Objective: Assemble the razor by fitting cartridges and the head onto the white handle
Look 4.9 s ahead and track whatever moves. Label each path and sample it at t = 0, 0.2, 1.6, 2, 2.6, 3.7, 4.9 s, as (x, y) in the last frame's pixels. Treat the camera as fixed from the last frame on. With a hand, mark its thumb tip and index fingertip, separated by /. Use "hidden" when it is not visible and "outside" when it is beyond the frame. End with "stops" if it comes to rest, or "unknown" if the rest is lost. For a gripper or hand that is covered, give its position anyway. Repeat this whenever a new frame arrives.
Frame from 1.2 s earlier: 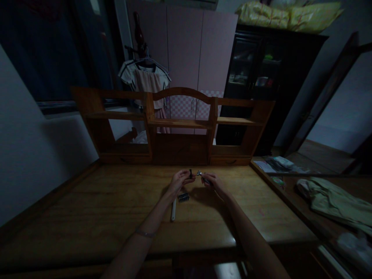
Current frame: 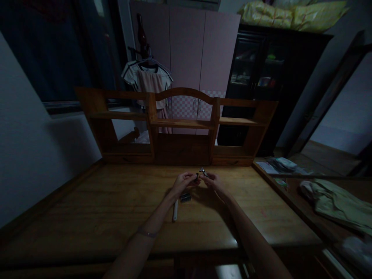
long white handle: (176, 209) (176, 209) (176, 209) (176, 209) (176, 209) (179, 201) (179, 171)
dark razor cartridge: (197, 177) (199, 178) hidden hidden (185, 193) stops
right hand: (202, 177)/(201, 179) (201, 178)/(200, 178) (208, 174)/(208, 173) (208, 174)/(208, 173) (208, 175)/(207, 174) (208, 174)/(206, 176) (208, 171)/(203, 173)

